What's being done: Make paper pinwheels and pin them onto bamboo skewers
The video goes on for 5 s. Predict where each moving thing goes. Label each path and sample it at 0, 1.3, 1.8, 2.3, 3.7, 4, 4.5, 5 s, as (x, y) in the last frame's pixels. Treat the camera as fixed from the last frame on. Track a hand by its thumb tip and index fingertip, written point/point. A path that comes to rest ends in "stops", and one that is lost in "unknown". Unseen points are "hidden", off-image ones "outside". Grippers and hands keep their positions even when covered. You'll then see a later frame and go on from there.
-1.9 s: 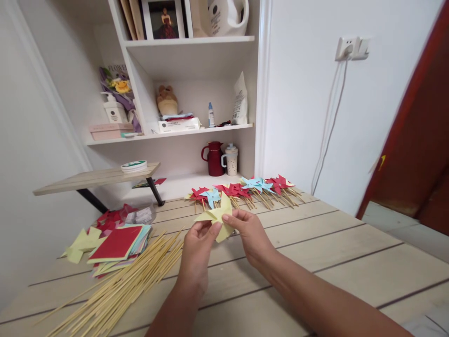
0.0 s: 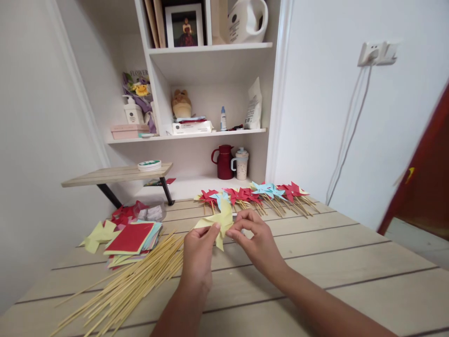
yellow paper pinwheel: (220, 222) (222, 223) (225, 226) (226, 226) (227, 232) (216, 228) (206, 219) (208, 219)
left hand: (225, 224)/(223, 225) (223, 223)/(222, 223) (227, 227)/(226, 227) (228, 227)/(225, 225) (228, 235)/(229, 241) (218, 229)/(214, 231) (206, 222)/(200, 220) (208, 223)/(204, 222)
right hand: (228, 230)/(231, 237) (238, 216)/(236, 208) (226, 233)/(227, 231) (231, 230)/(235, 236) (235, 229)/(233, 224) (248, 210)/(245, 203) (249, 229)/(250, 231) (248, 237)/(245, 237)

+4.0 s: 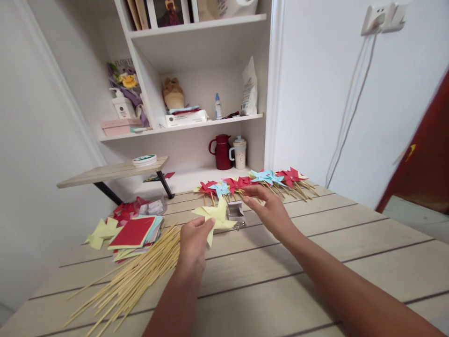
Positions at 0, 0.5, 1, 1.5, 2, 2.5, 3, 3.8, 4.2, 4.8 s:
yellow paper pinwheel: (215, 218) (205, 210) (207, 210) (209, 210) (213, 213) stops
left hand: (217, 219)/(213, 220) (205, 213)/(199, 211) (207, 214)/(203, 213) (208, 214)/(205, 215) (214, 215)/(211, 215) (214, 215)/(210, 215) (214, 214)/(212, 215) (215, 216)/(214, 215) (217, 216)/(215, 216) (213, 216)/(211, 215)
right hand: (245, 198)/(243, 192) (249, 217)/(249, 218) (247, 224)/(245, 224) (249, 227)/(246, 224) (248, 223)/(245, 223) (246, 227)/(243, 225) (247, 228)/(243, 227) (246, 225)/(245, 226) (246, 229)/(244, 228) (245, 223)/(245, 225)

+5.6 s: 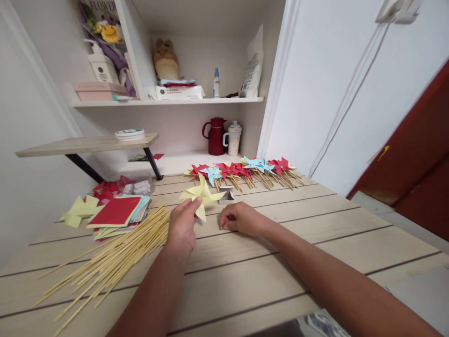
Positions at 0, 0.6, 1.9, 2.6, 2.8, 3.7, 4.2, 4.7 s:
yellow paper pinwheel: (203, 197) (204, 196) (205, 193) (212, 194) (214, 194) (199, 196) (204, 196) (214, 197)
left hand: (202, 198)/(201, 199) (204, 198)/(201, 199) (205, 196)/(204, 198) (214, 198)/(212, 203) (216, 198)/(213, 203) (200, 198)/(198, 205) (206, 198)/(201, 199) (217, 201)/(215, 203)
right hand: (228, 227)/(222, 229) (228, 228)/(222, 229) (223, 201)/(223, 205) (219, 202)/(221, 206) (223, 198)/(225, 203) (226, 206)/(226, 209) (226, 224)/(221, 227) (226, 197)/(221, 188)

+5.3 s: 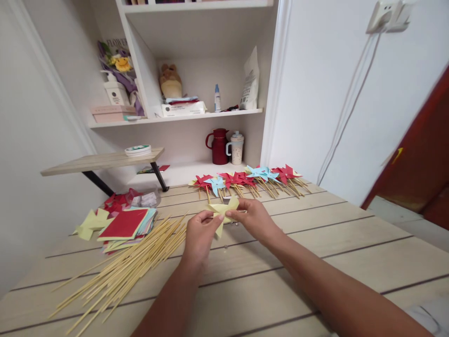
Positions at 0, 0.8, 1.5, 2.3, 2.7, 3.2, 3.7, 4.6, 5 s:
yellow paper pinwheel: (224, 212) (225, 210) (225, 211) (218, 212) (204, 210) (203, 211) (202, 211) (203, 211) (206, 211)
left hand: (226, 215)/(222, 214) (227, 215)/(222, 215) (225, 213)/(220, 213) (218, 213)/(215, 214) (204, 212)/(201, 213) (202, 212)/(200, 213) (202, 212)/(199, 213) (203, 212)/(201, 213) (206, 212)/(203, 215)
right hand: (227, 212)/(226, 213) (229, 210)/(228, 212) (229, 212)/(227, 213) (227, 209)/(225, 209) (229, 220)/(231, 222) (231, 247)/(230, 246) (232, 249)/(229, 246) stops

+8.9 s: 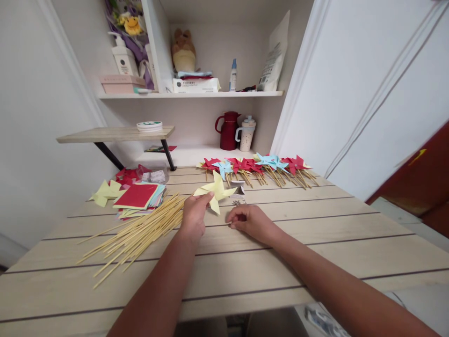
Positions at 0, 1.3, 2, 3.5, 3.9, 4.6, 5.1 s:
yellow paper pinwheel: (216, 191) (232, 192) (235, 193) (241, 194) (242, 192) (241, 195) (241, 197)
left hand: (216, 193)/(213, 194) (231, 194)/(227, 192) (233, 195)/(229, 195) (236, 197)/(239, 197) stops
right hand: (233, 226)/(229, 226) (240, 198)/(239, 201) (242, 197)/(242, 201) (246, 193)/(248, 194) (244, 194)/(250, 178) (245, 194)/(245, 196) (245, 194)/(246, 196)

